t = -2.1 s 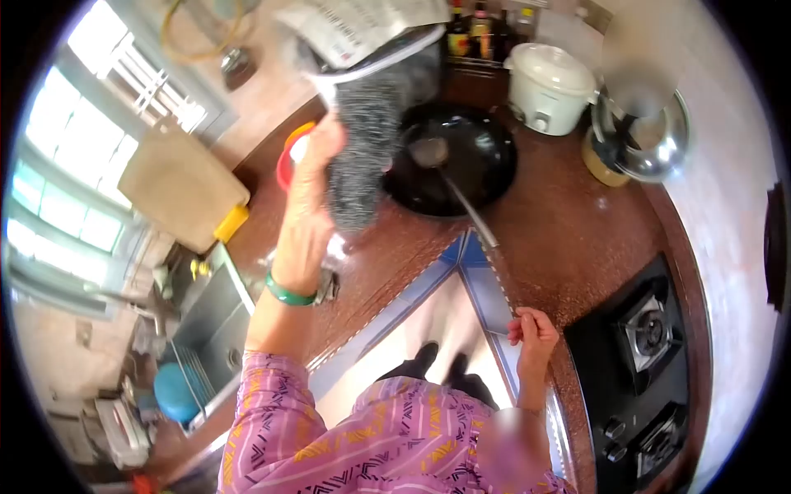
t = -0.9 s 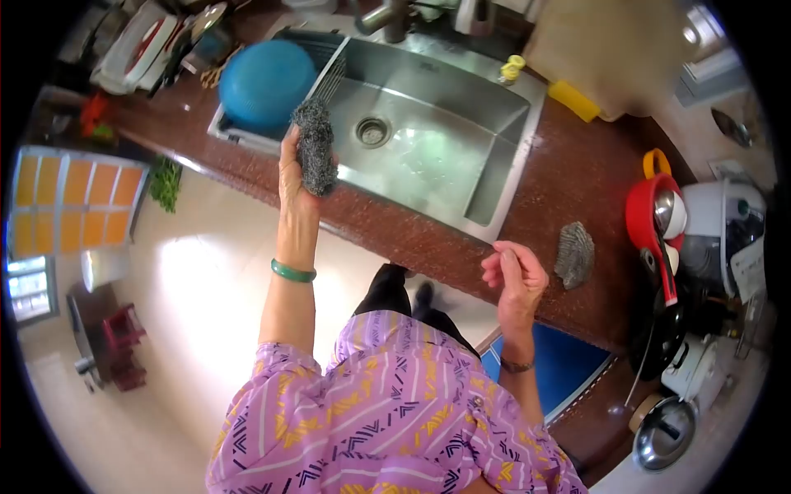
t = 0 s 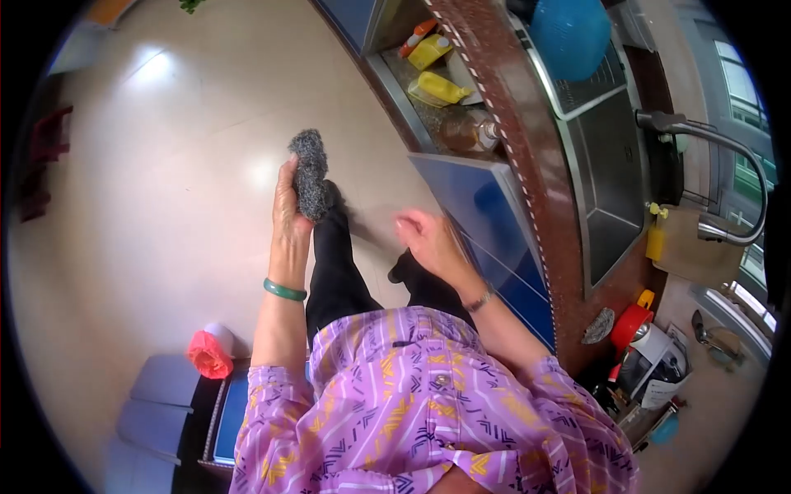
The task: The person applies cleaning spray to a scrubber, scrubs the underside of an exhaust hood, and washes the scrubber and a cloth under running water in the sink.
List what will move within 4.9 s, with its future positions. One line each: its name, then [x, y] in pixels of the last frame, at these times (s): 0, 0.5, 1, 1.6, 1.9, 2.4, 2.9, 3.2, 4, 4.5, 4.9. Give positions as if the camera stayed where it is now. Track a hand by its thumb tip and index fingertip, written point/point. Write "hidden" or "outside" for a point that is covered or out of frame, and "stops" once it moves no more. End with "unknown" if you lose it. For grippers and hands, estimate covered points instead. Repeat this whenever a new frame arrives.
dark gray steel wool scrubber: [310, 174] [292, 147] [293, 137] [310, 94] [323, 78] [348, 63] [351, 53] stops
orange and white spray bottle: [419, 36] [419, 36] [405, 34] [388, 53] [382, 51] [392, 52] [385, 49] [382, 49] [376, 48] stops
left hand: [289, 156]/[304, 156] [279, 135]/[289, 132] [285, 128]/[290, 124] [300, 83]/[309, 82] [314, 68]/[325, 66] [344, 50]/[343, 49] [347, 38]/[349, 36] [345, 35]/[349, 32] [353, 34]/[354, 30] stops
right hand: [400, 224]/[397, 221] [405, 58]/[404, 71] [385, 24]/[394, 29] [388, 51]/[390, 39] [374, 37]/[379, 33] [386, 35]/[388, 39] [380, 31]/[381, 34] stops

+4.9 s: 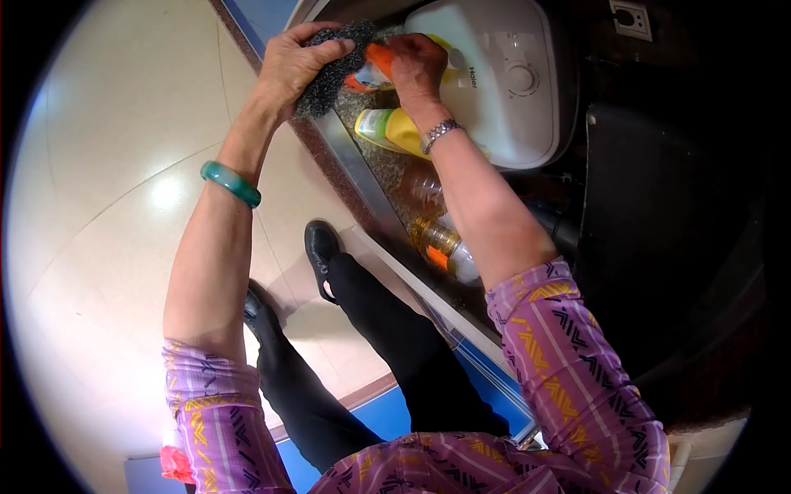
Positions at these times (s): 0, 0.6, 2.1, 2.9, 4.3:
dark gray steel wool scrubber: [332, 70] [327, 71] [288, 87] [280, 102] [260, 112]
orange and white spray bottle: [372, 72] [369, 67] [364, 60] [370, 59] [350, 61]
left hand: [350, 44]/[344, 31] [342, 42]/[336, 35] [298, 56]/[294, 45] [286, 70]/[283, 54] [262, 81]/[263, 66]
right hand: [393, 42]/[391, 44] [431, 76]/[430, 61] [357, 62]/[372, 57] [358, 70]/[372, 58] [353, 48]/[374, 44]

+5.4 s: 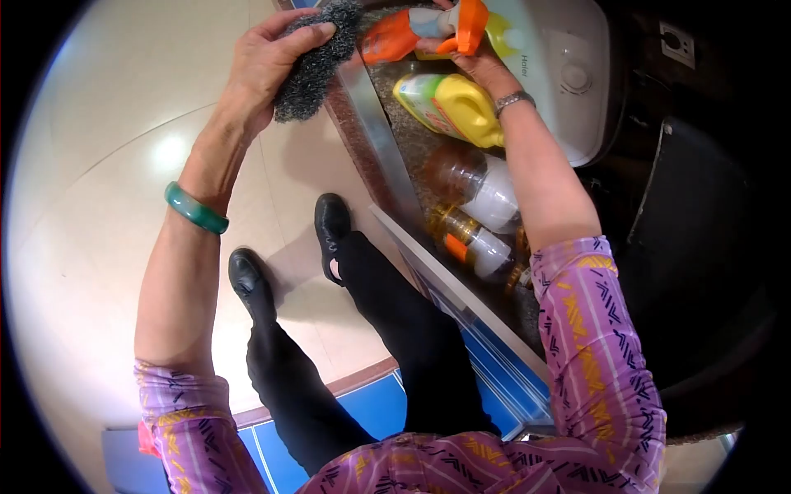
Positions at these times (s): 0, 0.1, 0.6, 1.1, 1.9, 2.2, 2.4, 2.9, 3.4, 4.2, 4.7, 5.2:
dark gray steel wool scrubber: [316, 64] [316, 62] [317, 49] [326, 57] [324, 66] [324, 52] [310, 67] [297, 71] [305, 70] [289, 66] hidden hidden
orange and white spray bottle: [420, 28] [423, 26] [417, 18] [423, 25] [425, 26] [421, 16] [426, 20] [420, 19] [429, 52] [405, 77] hidden hidden
right hand: [427, 33]/[437, 12] [426, 47]/[436, 27] [410, 31]/[418, 22] [442, 39]/[441, 20] [450, 36]/[453, 14] [419, 13]/[463, 23] [421, 2]/[459, 24] outside [433, 31]/[458, 26] [386, 62]/[399, 24] outside/[105, 403] unknown

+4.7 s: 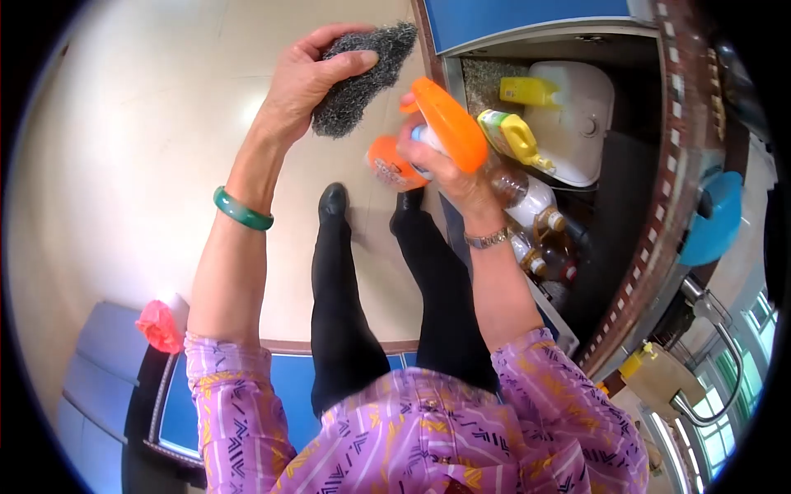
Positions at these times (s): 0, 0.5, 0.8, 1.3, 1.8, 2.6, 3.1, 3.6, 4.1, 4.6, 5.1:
dark gray steel wool scrubber: [362, 78] [448, 33] [499, 78] [508, 98] [483, 92] [414, 99] [376, 119] [397, 111] [249, 428] outside outside
orange and white spray bottle: [423, 142] [565, 222] [590, 269] [579, 288] [563, 262] [502, 127] [513, 83] [526, 87] [526, 87] hidden hidden
left hand: [370, 58]/[370, 35] outside [561, 41]/outside [571, 65]/[550, 13] [529, 59]/[516, 18] [421, 73]/[419, 59] [376, 107]/[374, 99] [394, 103]/[400, 86] [190, 434]/[187, 340] outside outside
right hand: [407, 149]/[406, 108] [518, 199]/[520, 116] [538, 231]/[546, 148] [538, 244]/[549, 163] [524, 223]/[535, 155] [513, 106]/[529, 98] [525, 68]/[540, 75] [516, 91]/[509, 95] [95, 249]/[107, 334] outside outside

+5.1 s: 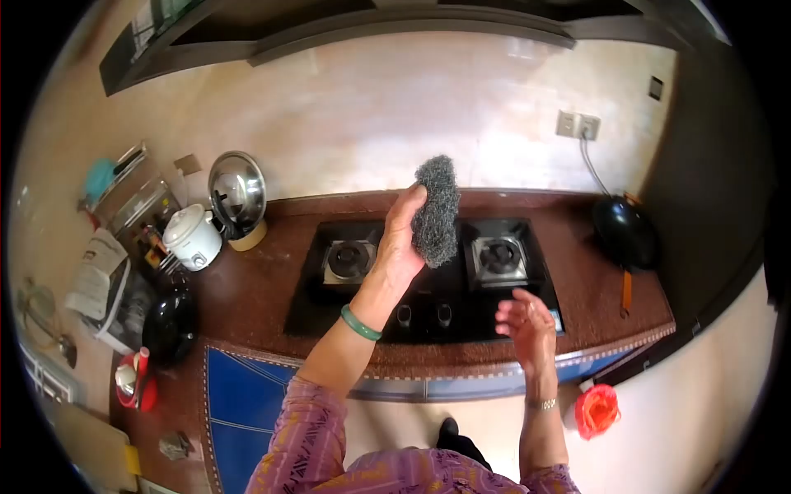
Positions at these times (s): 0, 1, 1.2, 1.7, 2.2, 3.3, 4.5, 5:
dark gray steel wool scrubber: [435, 211] [286, 91] [270, 69] [321, 43] [294, 49] [320, 42] [395, 33] [371, 36]
left hand: [420, 187]/[437, 183] [278, 79]/[287, 79] [263, 58]/[264, 57] [308, 33]/[302, 28] [278, 37]/[284, 33] [311, 34]/[321, 27] [386, 21]/[388, 15] [362, 24]/[358, 17]
right hand: [536, 302]/[518, 292] [337, 118]/[339, 123] [385, 169]/[381, 174] [441, 251]/[436, 257] [432, 258]/[426, 263] [425, 255]/[419, 260] [421, 255]/[413, 260] [422, 256]/[412, 263]

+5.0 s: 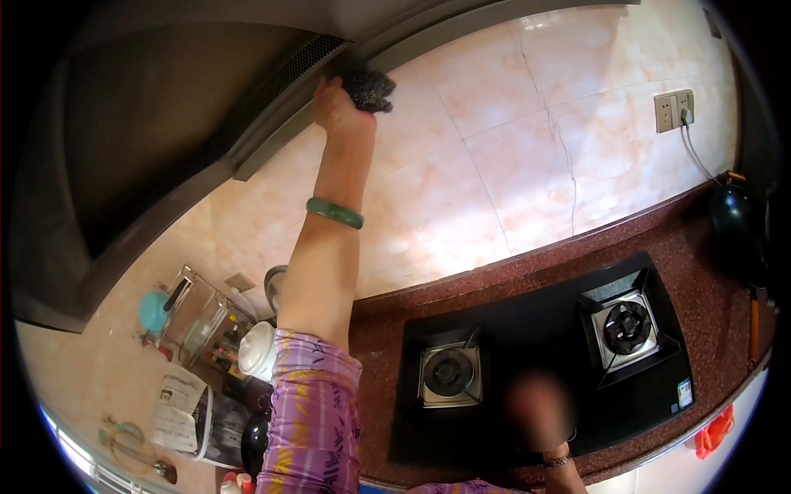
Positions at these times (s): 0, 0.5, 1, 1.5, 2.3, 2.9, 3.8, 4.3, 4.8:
dark gray steel wool scrubber: [365, 86] [477, 31] [386, 64] [546, 9] [369, 71] [271, 150] [272, 152] [296, 139] [254, 167]
left hand: [340, 76]/[330, 66] [444, 11]/[438, 8] [367, 49]/[378, 39] outside [337, 69]/[346, 55] [244, 146]/[248, 135] [249, 149]/[242, 142] [251, 146]/[254, 127] [225, 164]/[226, 151]
right hand: [535, 387]/[524, 394] [551, 384]/[538, 390] [539, 377]/[528, 380] [546, 375]/[537, 376] [507, 402]/[497, 406] [457, 412]/[449, 418] [429, 410]/[423, 414] [439, 408]/[433, 411] [421, 412]/[416, 416]

